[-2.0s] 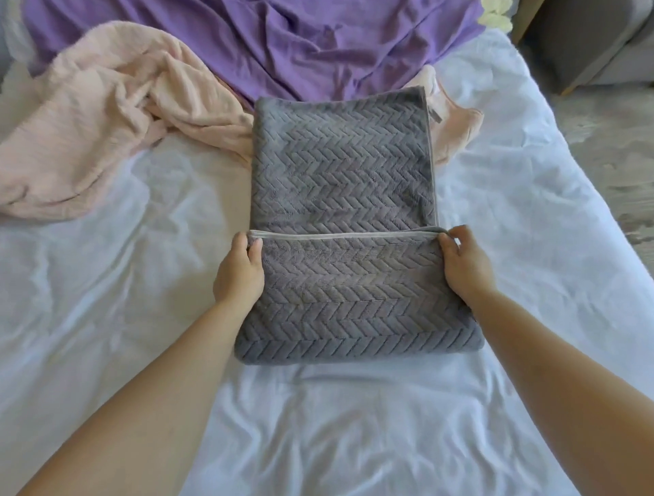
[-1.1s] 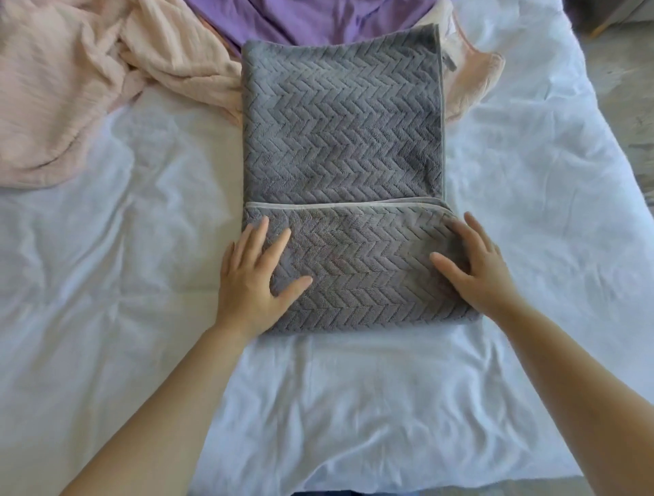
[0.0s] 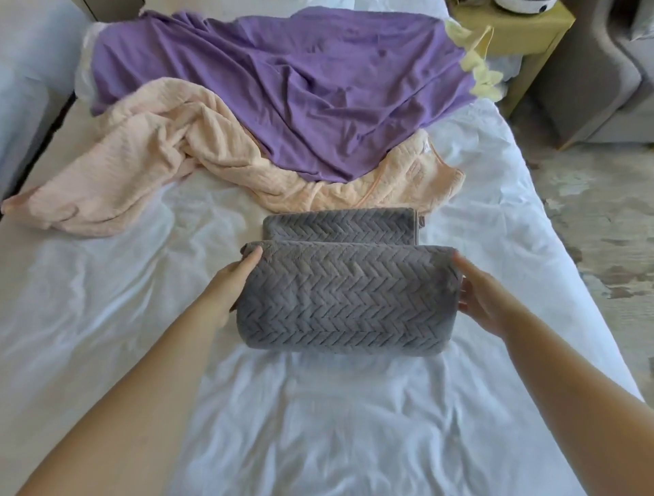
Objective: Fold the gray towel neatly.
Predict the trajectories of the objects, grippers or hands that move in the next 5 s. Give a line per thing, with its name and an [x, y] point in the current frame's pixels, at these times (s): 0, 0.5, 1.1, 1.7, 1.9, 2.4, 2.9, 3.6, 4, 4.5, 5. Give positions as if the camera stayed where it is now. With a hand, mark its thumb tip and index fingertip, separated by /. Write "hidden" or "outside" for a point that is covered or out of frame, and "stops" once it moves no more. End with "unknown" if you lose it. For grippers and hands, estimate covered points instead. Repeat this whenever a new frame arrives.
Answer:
gray herringbone towel: [347, 286] [343, 268] [387, 280] [485, 358] [499, 361] [499, 361] [488, 358] [502, 343] [498, 339] [511, 335] [517, 328]
left hand: [267, 246]/[267, 265] [266, 221]/[256, 228] [319, 202]/[312, 217] [442, 251]/[429, 247] [501, 321]/[510, 293] [468, 333]/[478, 304] [407, 298]/[378, 307] [433, 242]/[419, 226] [470, 332]/[465, 291] [469, 323]/[456, 286] [428, 239]/[422, 244]
right hand: [450, 256]/[431, 268] [417, 219]/[415, 226] [490, 251]/[476, 262] [623, 405]/[631, 416] [579, 373]/[617, 353] [508, 370]/[538, 351] [564, 373]/[583, 358] [560, 399]/[563, 408] [567, 400]/[582, 391] [539, 351]/[551, 323] [502, 235]/[498, 223]

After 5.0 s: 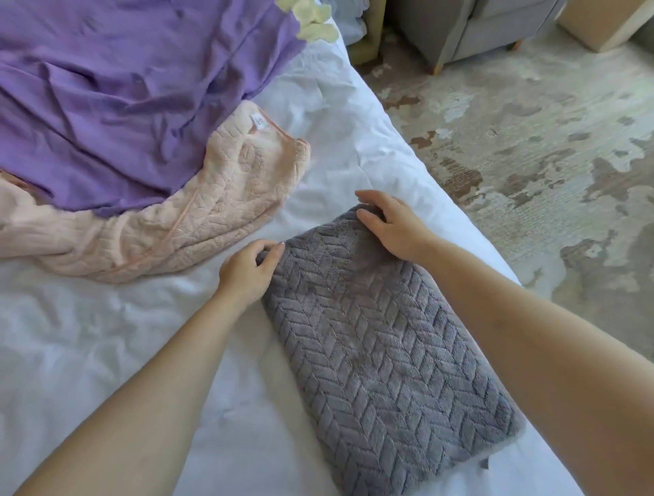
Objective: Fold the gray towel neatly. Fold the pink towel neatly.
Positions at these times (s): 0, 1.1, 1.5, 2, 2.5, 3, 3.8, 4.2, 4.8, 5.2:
gray herringbone towel: [380, 353] [333, 285] hidden hidden hidden hidden hidden hidden hidden hidden
pink towel: [174, 225] [174, 225] [19, 224] outside hidden hidden hidden hidden hidden hidden
left hand: [280, 244]/[280, 251] [228, 244]/[215, 246] [120, 259]/[120, 257] outside unknown
right hand: [359, 211]/[355, 196] [357, 188]/[370, 174] [192, 245]/[184, 214] outside unknown

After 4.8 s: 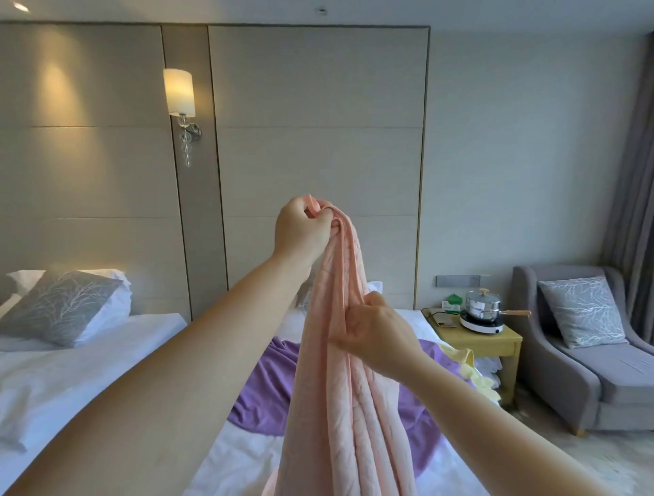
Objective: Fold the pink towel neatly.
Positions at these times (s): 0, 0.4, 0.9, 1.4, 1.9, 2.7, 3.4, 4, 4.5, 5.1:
pink towel: [342, 378] [338, 380] [338, 414] [344, 424] [333, 405] [324, 417] [313, 426] [305, 421] [299, 420] [302, 407]
left hand: [323, 214]/[320, 216] [257, 220]/[258, 220] [349, 302]/[345, 256] [346, 283]/[348, 284] [330, 266]/[335, 263] [282, 282]/[276, 278] [334, 310]/[338, 306] [325, 307]/[328, 301] [306, 295]/[323, 292] [291, 288]/[308, 281]
right hand: [330, 330]/[355, 342] [354, 327]/[375, 335] [355, 306]/[369, 323] [385, 383]/[380, 355] [356, 361]/[354, 354] [377, 329]/[386, 336] [357, 391]/[350, 364] [344, 330]/[337, 321] [354, 390]/[359, 385] [387, 382]/[385, 380]

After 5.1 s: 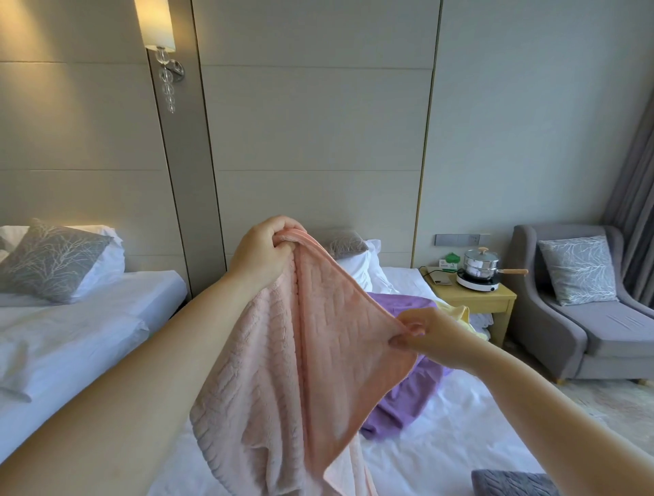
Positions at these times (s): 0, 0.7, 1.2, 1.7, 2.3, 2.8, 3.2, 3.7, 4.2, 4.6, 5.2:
pink towel: [301, 368] [307, 453] [301, 438] [294, 422] [279, 410] [274, 385] [285, 406] [328, 433] [316, 373] [318, 356] [308, 462]
left hand: [287, 241]/[307, 234] [302, 383]/[301, 361] [327, 295]/[333, 287] [316, 252]/[329, 240] [294, 216]/[319, 204] [265, 179]/[280, 162] [206, 236]/[223, 220] [354, 311]/[328, 314] [313, 227]/[299, 231] [268, 223]/[262, 224] [271, 377]/[264, 381]
right hand: [392, 342]/[391, 341] [358, 333]/[364, 338] [350, 333]/[359, 327] [332, 342]/[335, 336] [296, 358]/[326, 341] [313, 368]/[324, 371] [374, 318]/[362, 318] [356, 330]/[355, 316] [391, 356]/[387, 367] [408, 313]/[420, 299] [381, 418]/[390, 430]

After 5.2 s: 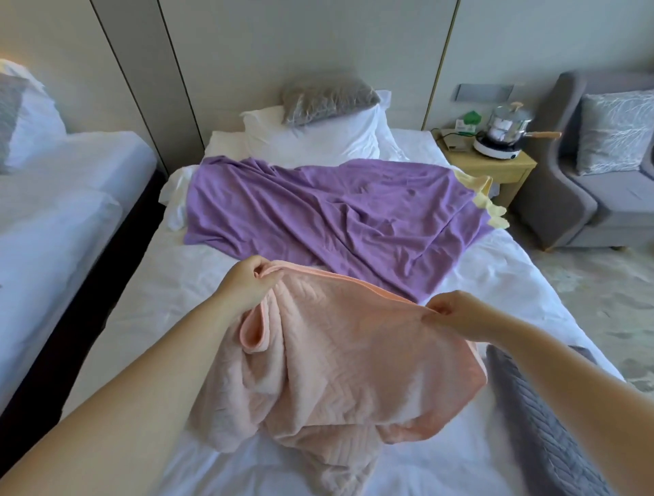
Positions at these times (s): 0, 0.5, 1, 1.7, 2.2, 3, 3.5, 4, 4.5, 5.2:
pink towel: [337, 363] [357, 142] [364, 85] [324, 376] [334, 458] [275, 490] outside [353, 462] [415, 474] [414, 462]
left hand: [281, 271]/[273, 275] [282, 32]/[280, 26] [262, 37]/[258, 30] outside outside outside outside outside outside outside
right hand: [423, 315]/[433, 327] [461, 77]/[449, 76] [489, 80]/[489, 73] outside outside outside outside outside outside outside

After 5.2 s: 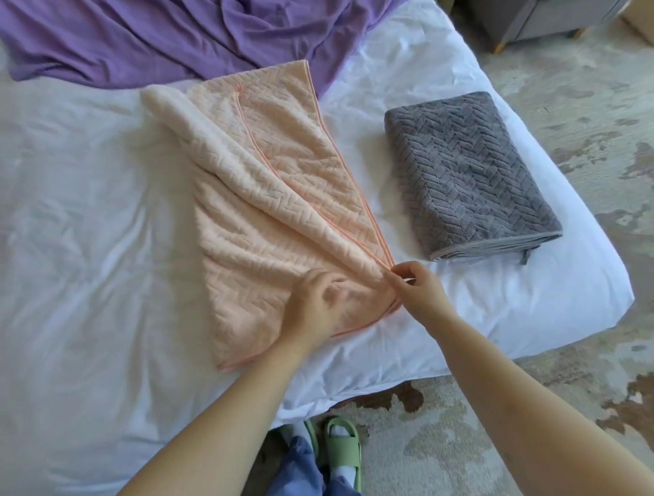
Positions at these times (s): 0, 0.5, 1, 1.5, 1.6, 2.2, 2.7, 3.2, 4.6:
pink towel: [286, 215] [282, 220] [267, 185] [249, 141] [249, 137] [260, 133] [261, 140] [265, 129] [275, 186]
left hand: [343, 291]/[343, 280] [211, 233]/[203, 226] [185, 140]/[185, 138] [157, 90]/[156, 82] [172, 91]/[167, 84] [193, 72]/[185, 83] [187, 97]/[176, 98] [201, 73]/[194, 61] [238, 279]/[198, 259]
right hand: [388, 271]/[391, 270] [360, 236]/[361, 228] [279, 147]/[280, 148] [236, 88]/[237, 90] [259, 64]/[254, 69] [302, 60]/[306, 60] [297, 69]/[302, 72] [280, 46]/[292, 20] [363, 251]/[378, 246]

